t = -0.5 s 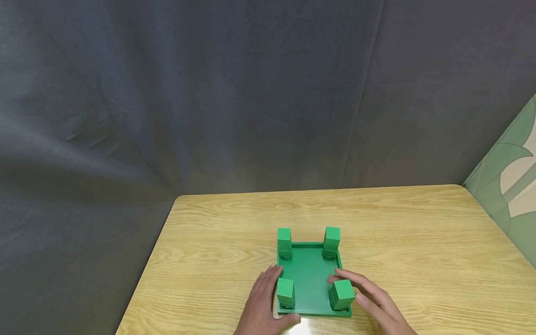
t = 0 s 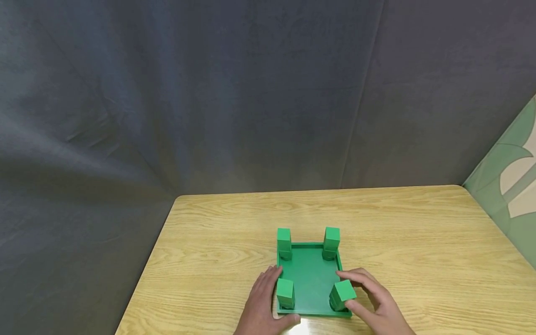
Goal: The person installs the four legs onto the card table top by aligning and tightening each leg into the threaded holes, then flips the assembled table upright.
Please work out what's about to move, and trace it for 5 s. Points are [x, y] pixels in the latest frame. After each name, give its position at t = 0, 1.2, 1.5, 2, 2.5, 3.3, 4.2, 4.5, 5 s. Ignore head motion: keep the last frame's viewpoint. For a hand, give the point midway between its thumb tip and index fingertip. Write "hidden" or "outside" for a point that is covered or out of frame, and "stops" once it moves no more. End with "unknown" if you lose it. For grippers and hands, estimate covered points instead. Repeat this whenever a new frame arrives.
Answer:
green table leg: [343, 295] [343, 295] [342, 295] [342, 295] [341, 295] [341, 295] [341, 295] [340, 288] [341, 273]

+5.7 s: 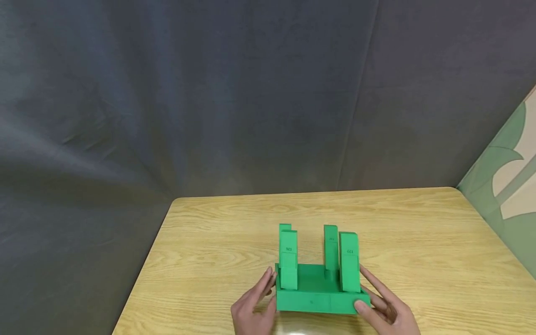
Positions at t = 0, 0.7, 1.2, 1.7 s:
green table leg: [349, 262] [350, 238] [341, 234] hidden
left hand: [282, 281] [286, 283] [281, 273] [280, 261]
right hand: [364, 281] [378, 275] [380, 269] [371, 260]

